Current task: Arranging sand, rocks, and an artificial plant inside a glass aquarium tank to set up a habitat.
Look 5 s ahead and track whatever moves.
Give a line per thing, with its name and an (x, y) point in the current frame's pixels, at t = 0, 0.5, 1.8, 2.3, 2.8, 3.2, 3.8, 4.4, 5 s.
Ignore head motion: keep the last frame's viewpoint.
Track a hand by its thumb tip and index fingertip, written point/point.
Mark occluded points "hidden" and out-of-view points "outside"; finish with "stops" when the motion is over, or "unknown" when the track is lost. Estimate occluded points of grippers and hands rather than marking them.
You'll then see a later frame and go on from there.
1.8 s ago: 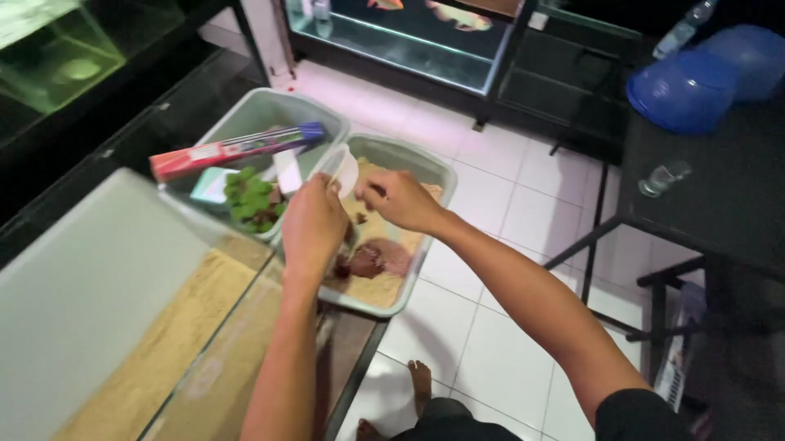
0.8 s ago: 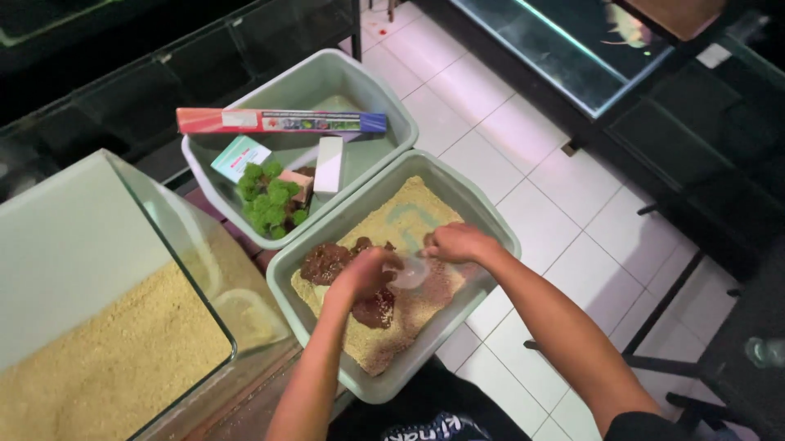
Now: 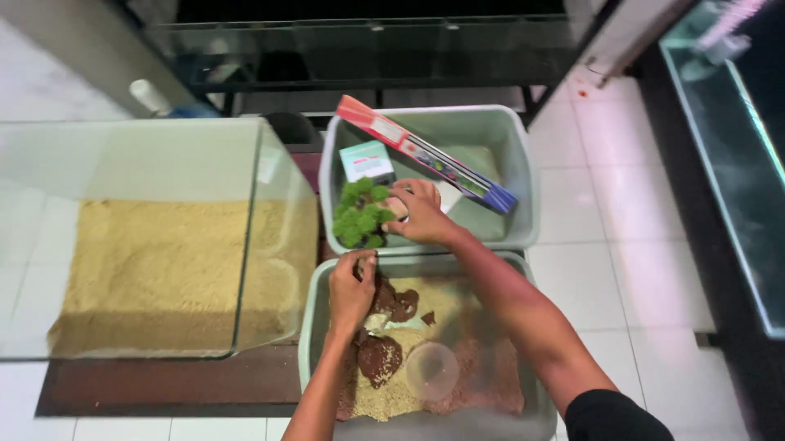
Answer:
artificial bonsai tree ornament with miniature house: (369, 213) (368, 213) (464, 347) (497, 355) (509, 376) (524, 389) (242, 282) outside outside
left hand: (369, 257)/(373, 252) (352, 262)/(360, 259) (441, 295)/(426, 339) (440, 319)/(450, 311) (452, 379)/(421, 338) (432, 398)/(412, 343) (129, 363)/(116, 282) outside outside
right hand: (382, 229)/(386, 196) (371, 237)/(375, 184) (473, 389)/(473, 325) (521, 408)/(554, 372) (488, 391)/(509, 365) (518, 397)/(543, 365) (267, 275)/(327, 207) outside (7, 210)/outside

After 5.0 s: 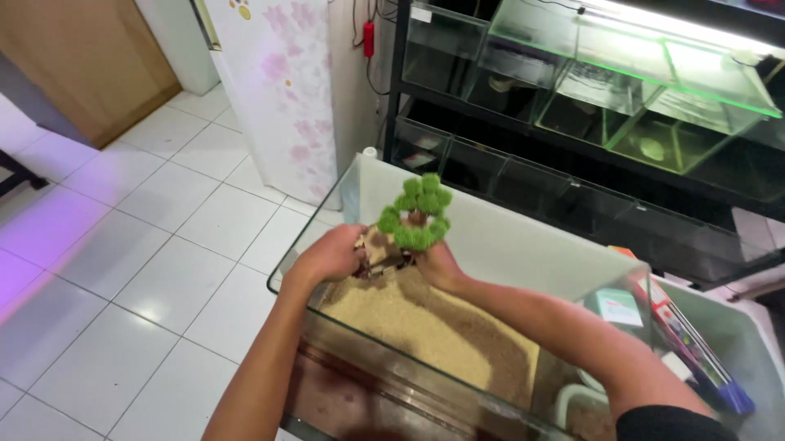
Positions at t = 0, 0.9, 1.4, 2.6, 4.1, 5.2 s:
artificial bonsai tree ornament with miniature house: (405, 230) (387, 241) stops
left hand: (370, 253)/(370, 232) (353, 260)/(360, 253) (352, 256)/(358, 254) (355, 265)/(355, 264) stops
right hand: (403, 243)/(400, 220) (390, 253)/(386, 247) (414, 278)/(411, 266) (393, 270)/(394, 247) (395, 267)/(391, 258) (385, 268)/(389, 280)

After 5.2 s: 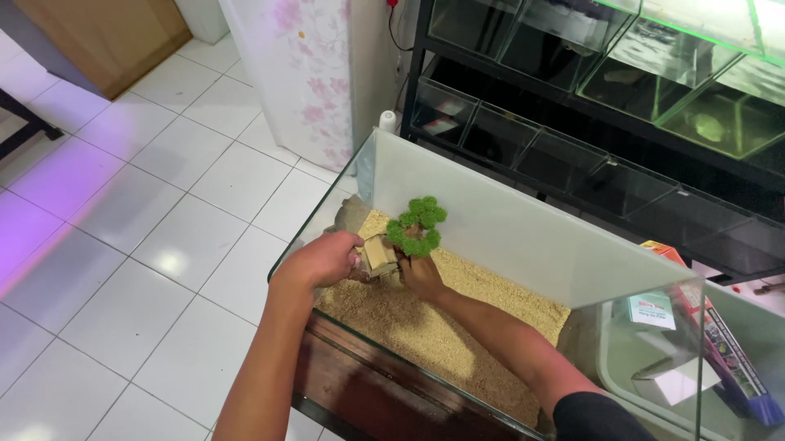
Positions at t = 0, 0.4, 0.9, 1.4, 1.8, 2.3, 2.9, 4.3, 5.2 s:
artificial bonsai tree ornament with miniature house: (405, 236) (405, 238) (403, 241) (402, 249) (394, 251) (398, 240) (395, 245) (400, 245) (399, 268)
left hand: (360, 262)/(364, 260) (360, 264)/(366, 262) (363, 262)/(368, 256) (374, 288)/(388, 282) (390, 263)/(403, 240) (405, 232)/(423, 233) (405, 222)/(427, 222) (420, 216)/(425, 210) outside
right hand: (397, 258)/(400, 270) (394, 254)/(399, 270) (403, 308)/(404, 269) (435, 322)/(424, 312) (442, 312)/(441, 302) (446, 306)/(446, 298) (430, 331)/(436, 320) (415, 312)/(412, 306) outside

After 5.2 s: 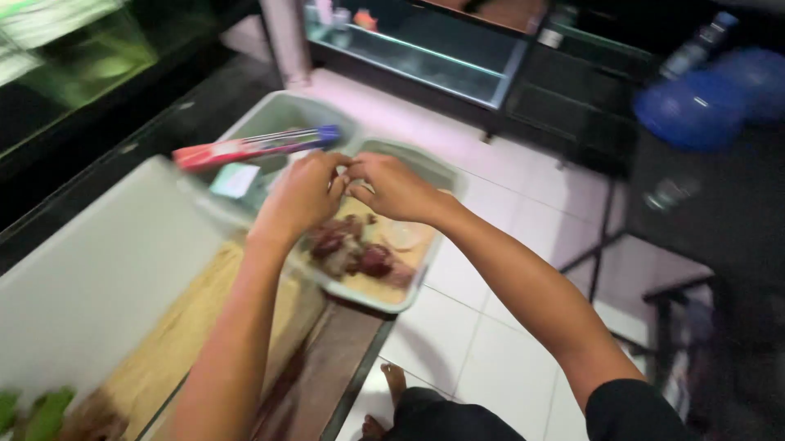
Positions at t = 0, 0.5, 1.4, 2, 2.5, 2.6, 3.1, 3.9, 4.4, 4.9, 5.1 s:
small clear plastic cup: (404, 232) (408, 223) (392, 194) (419, 220) (389, 256) (388, 258) (390, 246) (390, 172) (220, 173) (83, 353) (73, 362)
rounded reddish-brown rock: (374, 260) (374, 260) (374, 260) (381, 249) (380, 210) (383, 208) (380, 215) stops
left hand: (342, 178)/(349, 168) (395, 227)/(386, 228) (386, 228)/(379, 224) (392, 265)/(381, 236) (384, 217)/(379, 195) (387, 220)/(384, 198) (362, 208)/(360, 209) (361, 159)/(368, 168) (156, 180)/(172, 175) outside/(5, 385) outside/(2, 392)
right hand: (348, 192)/(344, 188) (429, 206)/(422, 208) (398, 173)/(398, 173) (429, 199)/(427, 199) (410, 271)/(396, 271) (401, 279)/(408, 275) (390, 231)/(392, 232) (413, 157)/(400, 146) (238, 196)/(216, 140) (109, 413)/(10, 359) (80, 417)/outside

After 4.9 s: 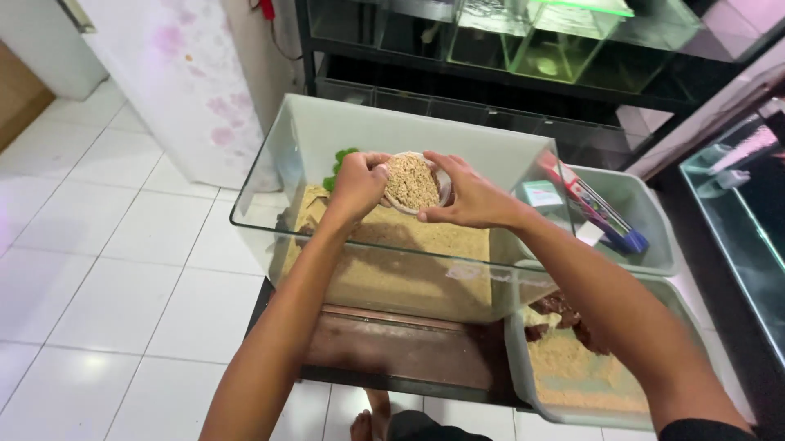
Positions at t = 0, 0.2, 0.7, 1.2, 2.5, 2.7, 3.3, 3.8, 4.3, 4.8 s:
small clear plastic cup: (412, 183) (401, 177) (395, 216) (372, 216) (333, 258) (336, 255) (344, 246) (350, 238) (368, 227) (382, 232)
left hand: (383, 163)/(389, 158) (373, 166)/(379, 158) (370, 183)/(363, 189) (338, 192)/(341, 196) (327, 198)/(330, 199) (329, 202)/(329, 199) (331, 202)/(332, 199) (331, 199)/(331, 200) (324, 193)/(328, 197) (323, 197)/(327, 198)
right hand: (416, 223)/(420, 154) (403, 208)/(398, 145) (420, 243)/(391, 199) (380, 234)/(380, 205) (326, 274)/(306, 258) (316, 273)/(308, 264) (306, 284)/(297, 268) (352, 258)/(359, 237) (366, 245)/(380, 223) (385, 250)/(393, 226)

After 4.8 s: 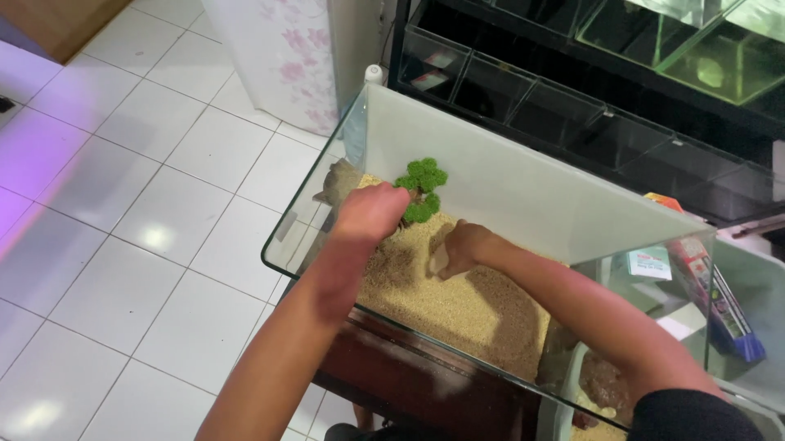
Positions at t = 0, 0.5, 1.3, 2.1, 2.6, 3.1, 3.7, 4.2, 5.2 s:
small clear plastic cup: (440, 257) (408, 245) (396, 235) stops
left hand: (383, 218)/(389, 219) (386, 262)/(388, 236) (374, 237)/(379, 231) stops
right hand: (438, 283)/(454, 251) (434, 223)/(401, 226) (372, 305)/(364, 276) (422, 261)/(419, 231) (420, 254)/(423, 226) (429, 246)/(430, 238) (413, 266)/(411, 238) (399, 291)/(392, 258) (364, 309)/(356, 283)

